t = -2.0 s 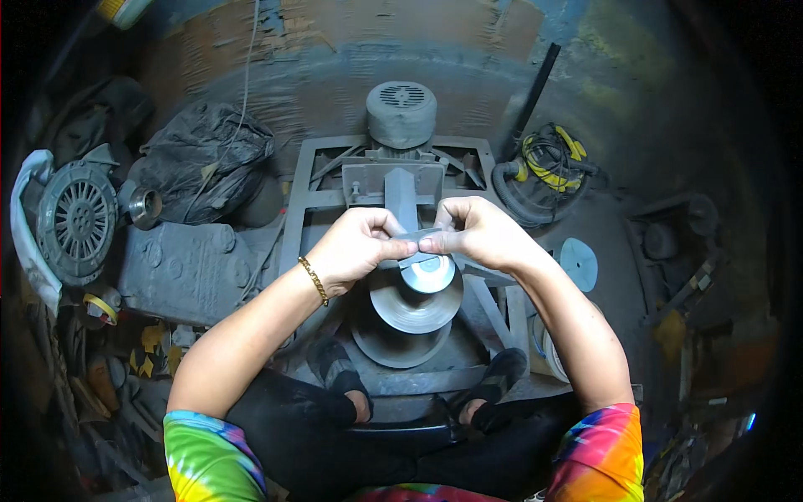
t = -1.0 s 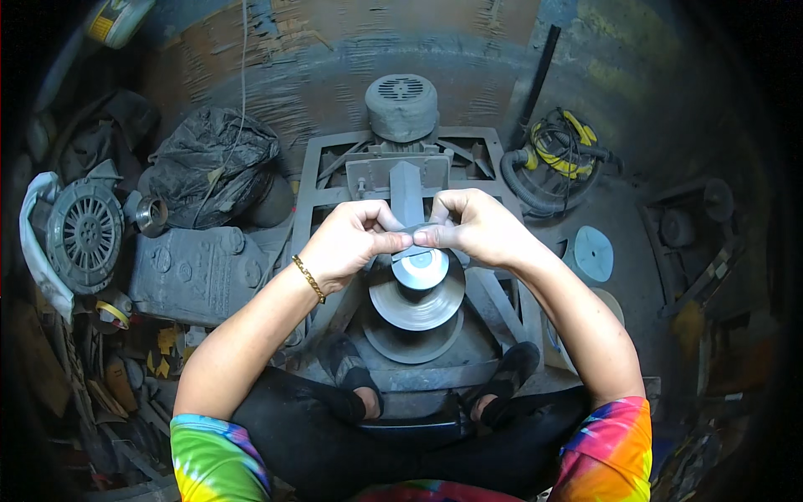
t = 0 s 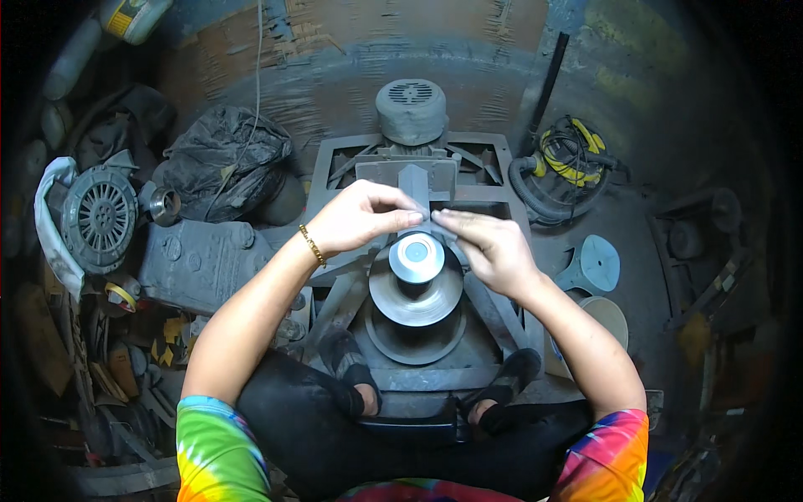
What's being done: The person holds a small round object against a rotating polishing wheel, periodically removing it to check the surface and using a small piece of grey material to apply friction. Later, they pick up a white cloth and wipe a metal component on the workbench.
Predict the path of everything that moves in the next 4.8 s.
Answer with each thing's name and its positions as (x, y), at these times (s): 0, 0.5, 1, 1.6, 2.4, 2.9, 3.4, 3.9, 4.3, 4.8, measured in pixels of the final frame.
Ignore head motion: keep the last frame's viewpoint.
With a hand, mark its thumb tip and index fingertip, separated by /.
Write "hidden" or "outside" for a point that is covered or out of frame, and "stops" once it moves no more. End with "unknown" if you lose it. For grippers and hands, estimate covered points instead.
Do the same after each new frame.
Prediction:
small grey sandpaper piece: (425, 220) (424, 228) (426, 227) (418, 221) (418, 219) (514, 181) (502, 166) (473, 207) (428, 316) (418, 292)
left hand: (416, 222)/(421, 218) (409, 228)/(420, 229) (416, 223)/(422, 228) (411, 208)/(413, 223) (408, 208)/(413, 228) (222, 245)/(235, 257) (255, 344)/(253, 337) (286, 268)/(292, 250) (411, 314)/(405, 305) (406, 276)/(376, 280)
right hand: (455, 236)/(438, 216) (457, 262)/(435, 233) (456, 261)/(437, 231) (450, 252)/(434, 226) (451, 253)/(437, 228) (530, 192)/(524, 173) (523, 180)/(515, 160) (493, 206)/(480, 168) (442, 321)/(437, 309) (421, 287)/(426, 294)

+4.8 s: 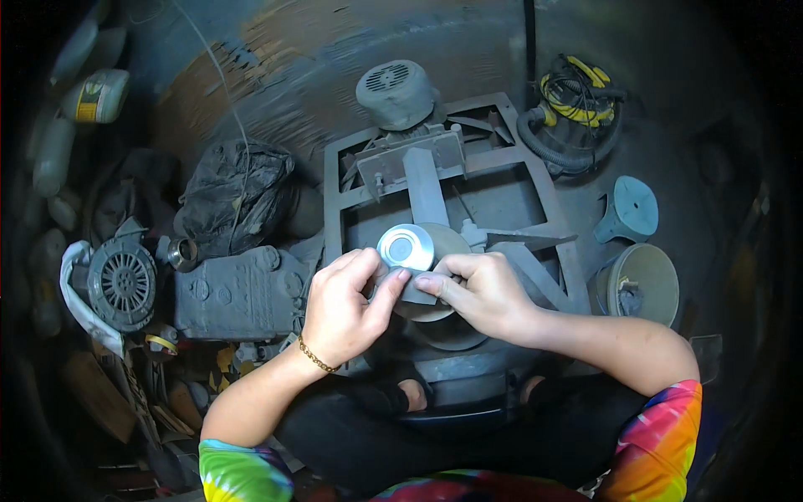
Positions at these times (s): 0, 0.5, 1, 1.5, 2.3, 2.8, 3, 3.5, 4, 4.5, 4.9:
small grey sandpaper piece: (420, 289) (420, 284) (416, 283) (420, 285) (417, 285) (422, 280) (419, 276) (414, 288) (414, 289) (481, 359) (665, 251)
left hand: (403, 275)/(371, 286) (402, 275)/(375, 281) (403, 281)/(377, 288) (409, 288)/(390, 295) (408, 286)/(387, 292) (407, 278)/(386, 279) (409, 279)/(388, 284) (401, 291)/(380, 295) (399, 292)/(380, 296) (359, 297)/(338, 305) (326, 270)/(340, 259)
right hand: (421, 283)/(434, 287) (421, 277)/(436, 286) (429, 279)/(428, 279) (432, 280)/(430, 281) (431, 283)/(434, 281) (430, 279)/(439, 285) (432, 277)/(433, 278) (423, 292)/(434, 286) (424, 290)/(440, 286) (500, 348)/(513, 339) (672, 262)/(674, 272)

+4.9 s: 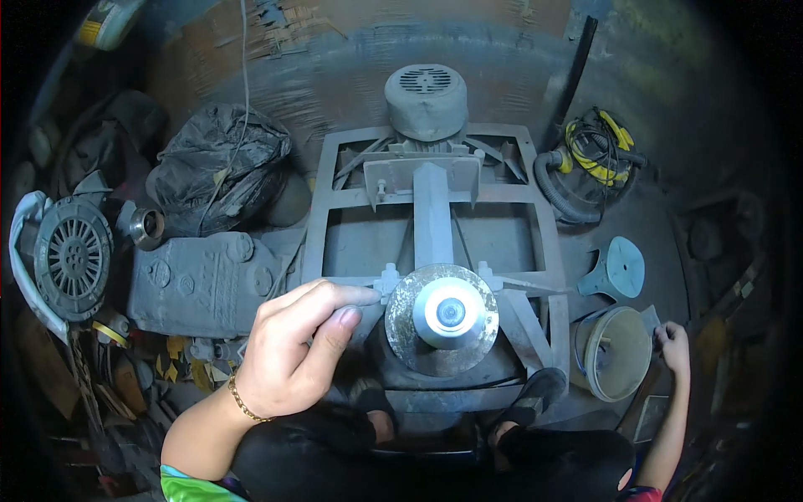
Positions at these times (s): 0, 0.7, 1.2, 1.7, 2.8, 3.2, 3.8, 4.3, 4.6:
small grey sandpaper piece: (650, 320) (601, 360) hidden hidden hidden hidden hidden hidden hidden
stained white cloth: (25, 270) (25, 270) (25, 270) (25, 270) (25, 270) (44, 276) (53, 253) hidden hidden
left hand: (347, 315)/(365, 301) (330, 262)/(340, 247) (355, 269)/(392, 241) (379, 263)/(386, 250) (188, 376)/(176, 378) (19, 274)/(23, 275) (28, 247)/(27, 248) unknown
right hand: (655, 331)/(654, 341) (599, 374)/(604, 373) (583, 399)/(583, 399) (563, 404)/(566, 398) (596, 353)/(609, 336) (645, 273)/(664, 245) (675, 191)/(696, 126) unknown

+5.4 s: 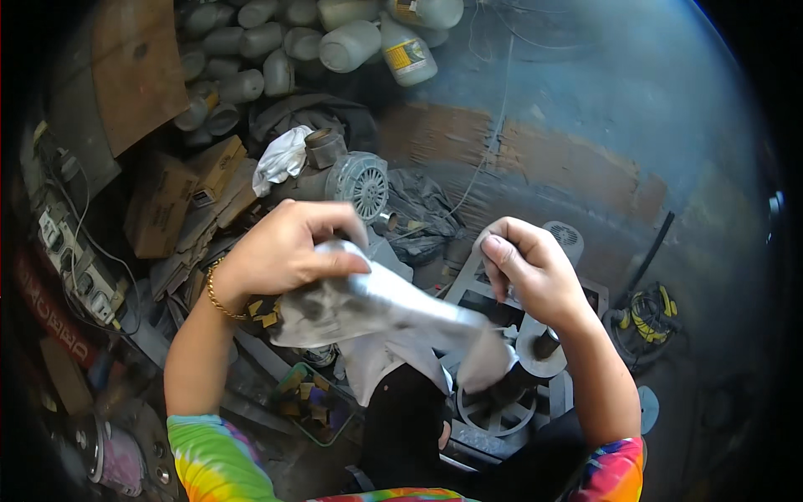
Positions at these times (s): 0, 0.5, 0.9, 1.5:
stained white cloth: (383, 320) (366, 330) (421, 314) (413, 335)
left hand: (363, 266)/(350, 249) (379, 297)/(352, 269) (362, 251)/(370, 261) (401, 298)/(394, 295)
right hand: (481, 249)/(477, 259) (402, 346)/(412, 335) (471, 297)/(470, 298) (474, 335)/(445, 326)

